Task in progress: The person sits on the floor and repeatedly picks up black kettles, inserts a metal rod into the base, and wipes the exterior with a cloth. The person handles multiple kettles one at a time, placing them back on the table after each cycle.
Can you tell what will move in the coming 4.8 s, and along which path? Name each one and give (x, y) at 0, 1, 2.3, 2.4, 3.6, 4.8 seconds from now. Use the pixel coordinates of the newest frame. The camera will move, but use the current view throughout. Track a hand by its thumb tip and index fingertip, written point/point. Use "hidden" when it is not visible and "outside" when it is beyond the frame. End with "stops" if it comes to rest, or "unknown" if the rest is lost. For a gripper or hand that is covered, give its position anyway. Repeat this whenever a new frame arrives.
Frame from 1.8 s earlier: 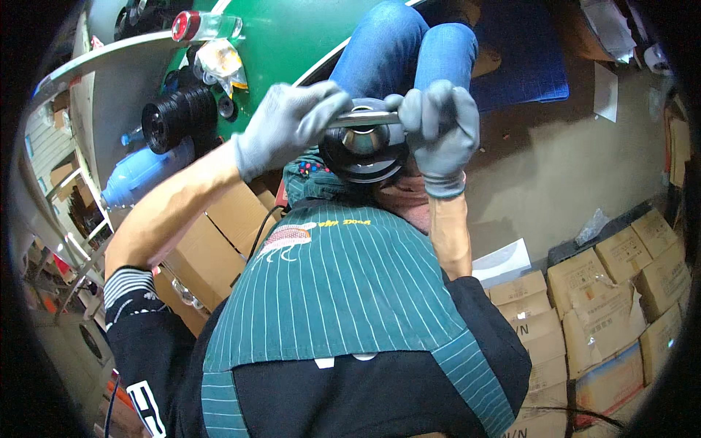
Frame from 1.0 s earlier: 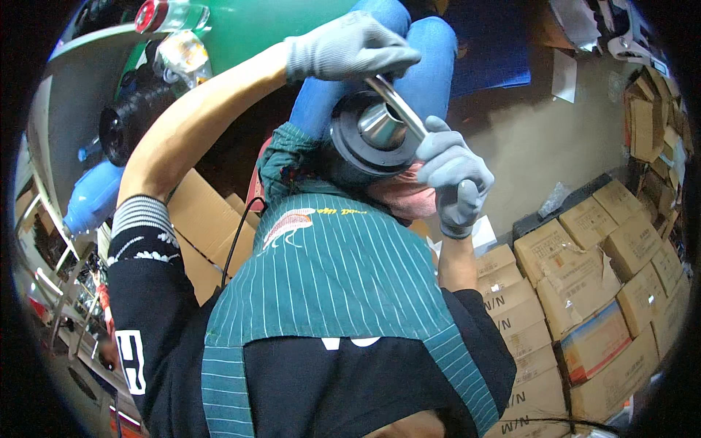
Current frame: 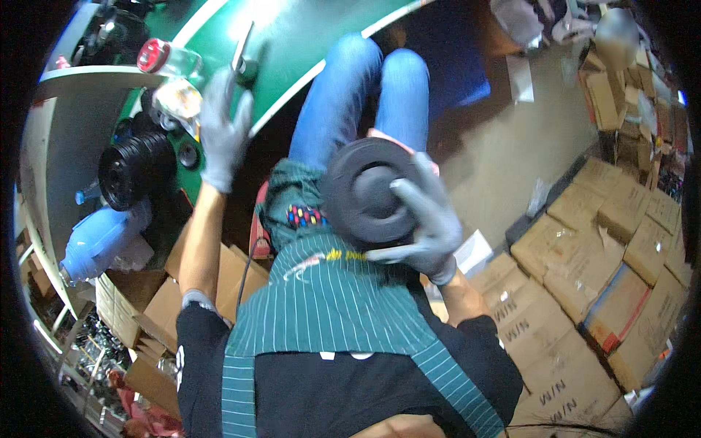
black kettle: (375, 195) outside stops
black kettle: hidden outside (291, 82) (291, 84) (283, 91) (312, 116)
black round base cap: hidden outside outside outside outside (404, 97)
left hand: (248, 97)/(231, 71) outside (237, 111)/(227, 64) (231, 117)/(214, 70) (276, 129)/(276, 103) (256, 112)/(254, 85)
right hand: (373, 254)/(399, 181) (389, 70)/(353, 76) (337, 115)/(335, 78) (344, 116)/(350, 81) outside (409, 95)/(389, 72)

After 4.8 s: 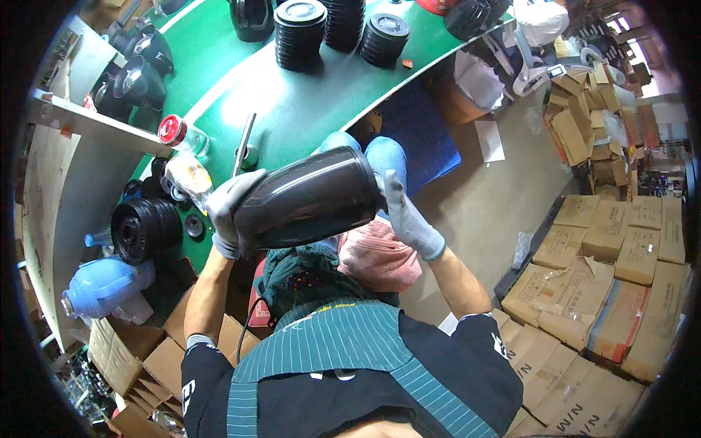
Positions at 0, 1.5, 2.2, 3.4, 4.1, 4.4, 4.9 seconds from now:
metal T-handle socket tool: (245, 148) (245, 148) (245, 148) (261, 141) (358, 186) (357, 201) (368, 220)
black kettle: (307, 201) (313, 223) (342, 215) (340, 236) (348, 255) stops
black round base cap: (378, 184) (377, 226) (408, 204) (348, 211) (335, 212) (368, 226) (347, 229)
left hand: (262, 197)/(260, 174) (270, 213)/(272, 196) (281, 228)/(295, 207) (259, 153)/(253, 136) (402, 265)/(388, 195) (361, 208)/(347, 158) (410, 157)/(413, 194)
right hand: (381, 182)/(366, 161) (379, 261)/(390, 168) (392, 224)/(403, 189) (364, 231)/(373, 185) (353, 147)/(325, 140) (379, 165)/(355, 155) (366, 304)/(374, 296)

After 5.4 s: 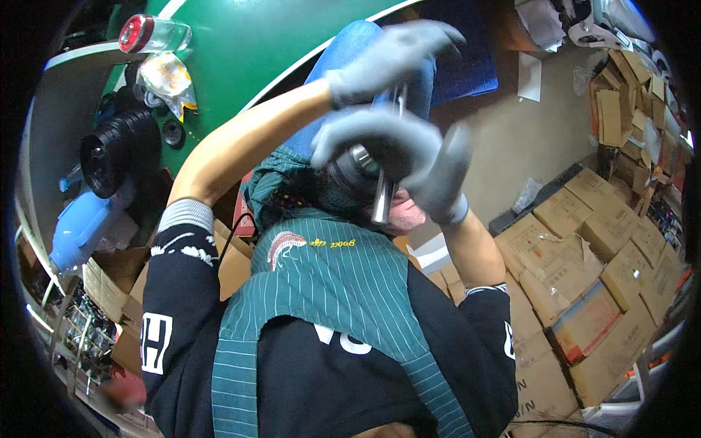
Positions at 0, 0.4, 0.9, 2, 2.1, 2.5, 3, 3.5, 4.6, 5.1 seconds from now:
metal T-handle socket tool: (386, 164) (361, 138) (339, 116) (367, 124) (368, 126) (380, 150) (250, 59) (317, 117) (303, 76) (381, 87)
black kettle: (348, 181) (348, 181) (348, 181) (348, 181) (348, 181) (348, 181) (348, 181) (307, 186) (321, 166) (353, 170)
black round base cap: (355, 170) (352, 160) (350, 153) (367, 161) (367, 163) (364, 172) (318, 131) (301, 183) (323, 164) (365, 148)
left hand: (436, 49)/(452, 38) (365, 150)/(325, 135) (344, 142)/(293, 137) (362, 149)/(340, 151) (363, 152)/(338, 155) (372, 154)/(359, 138) (224, 87)/(241, 81) (291, 134)/(304, 120) (282, 117)/(290, 90) (340, 97)/(343, 82)
right hand: (453, 140)/(331, 128) (423, 38)/(343, 17) (467, 88)/(429, 51) (359, 49)/(329, 49) (366, 53)/(337, 52) (413, 85)/(400, 75) (359, 188)/(387, 147) (386, 191)/(426, 161) (318, 216)/(384, 139) (466, 135)/(470, 95)

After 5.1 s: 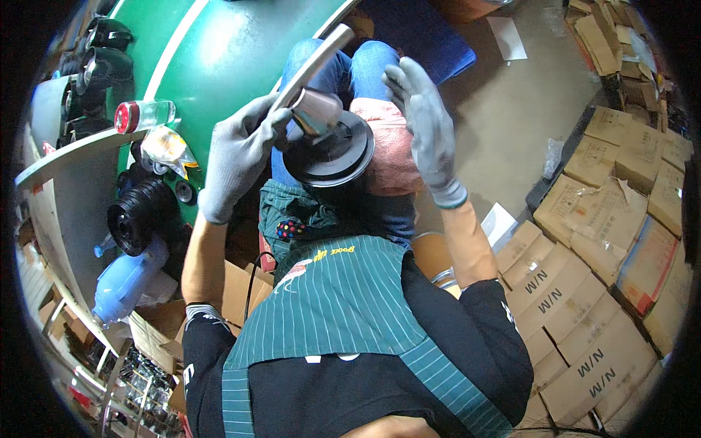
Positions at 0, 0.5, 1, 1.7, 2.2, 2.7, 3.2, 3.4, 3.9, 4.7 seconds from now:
metal T-handle socket tool: (307, 90) (290, 120) (324, 132) (324, 154) (344, 143) (336, 134) (219, 94) stops
black kettle: (331, 162) (331, 162) (331, 162) (331, 162) (331, 162) (331, 162) (332, 177) (338, 205) (240, 75) outside
black round base cap: (329, 149) (335, 158) (340, 166) (331, 173) (340, 178) (326, 168) (343, 168) (354, 206) hidden hidden
left hand: (286, 113)/(290, 101) (385, 180)/(362, 95) (306, 149)/(281, 100) (299, 91)/(314, 131) (373, 74)/(360, 116) (373, 57)/(364, 85) (222, 107)/(215, 110) (225, 112)/(207, 109) (220, 129)/(163, 119) (118, 2)/(105, 6)
right hand: (412, 99)/(407, 63) (266, 95)/(240, 93) (344, 74)/(307, 85) (396, 135)/(399, 167) (366, 239)/(387, 223) (334, 239)/(306, 222) (350, 226)/(345, 148) (361, 251)/(350, 192) (317, 57)/(294, 58) (327, 58)/(294, 87)

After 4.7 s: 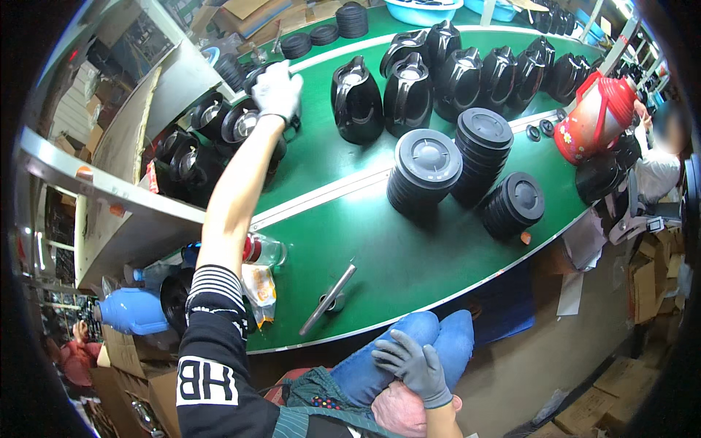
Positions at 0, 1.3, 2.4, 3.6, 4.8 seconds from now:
black kettle: (274, 101) (361, 385) (323, 309) (359, 395) (342, 382)
black round base cap: (428, 157) (428, 157) (422, 151) (419, 413) outside
silver glass flask liner: hidden (384, 372) (332, 302) hidden (349, 386)
left hand: (300, 78)/(289, 65) (293, 393)/(298, 393) (306, 323)/(307, 300) (327, 373)/(339, 358) (325, 393)/(343, 375)
right hand: (430, 343)/(390, 334) (385, 413)/(399, 399) (400, 169)/(443, 130) outside/(421, 405) outside

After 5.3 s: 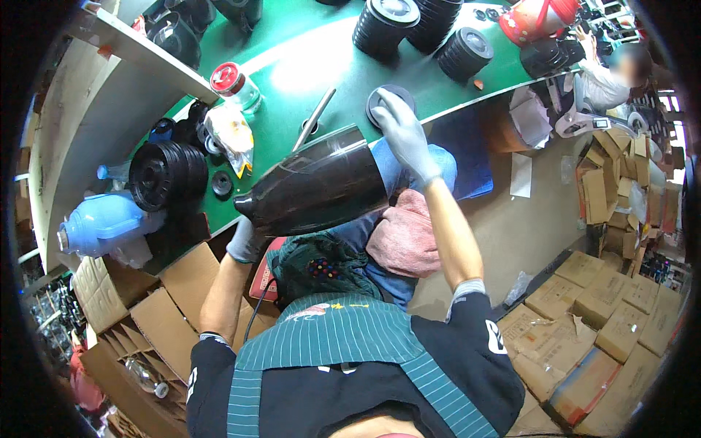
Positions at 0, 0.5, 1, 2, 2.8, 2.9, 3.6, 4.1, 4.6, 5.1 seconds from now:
black kettle: (312, 186) (346, 229) (401, 300) hidden hidden hidden hidden hidden hidden hidden
silver glass flask liner: (405, 243) (452, 261) (487, 273) (486, 220) (262, 235) (201, 281) (142, 390) (149, 391) hidden hidden
left hand: (262, 198)/(275, 186) (292, 252)/(307, 195) (432, 237)/(439, 219) (444, 240)/(475, 212) (220, 313)/(210, 269) (191, 356)/(186, 342) (155, 407)/(153, 400) (148, 392)/(151, 385) unknown
right hand: (374, 116)/(378, 93) (390, 208)/(364, 191) (494, 298)/(493, 266) (510, 243)/(495, 206) (309, 220)/(317, 174) (261, 263)/(253, 192) outside outside (454, 384)/(470, 359) (444, 215)/(425, 244)

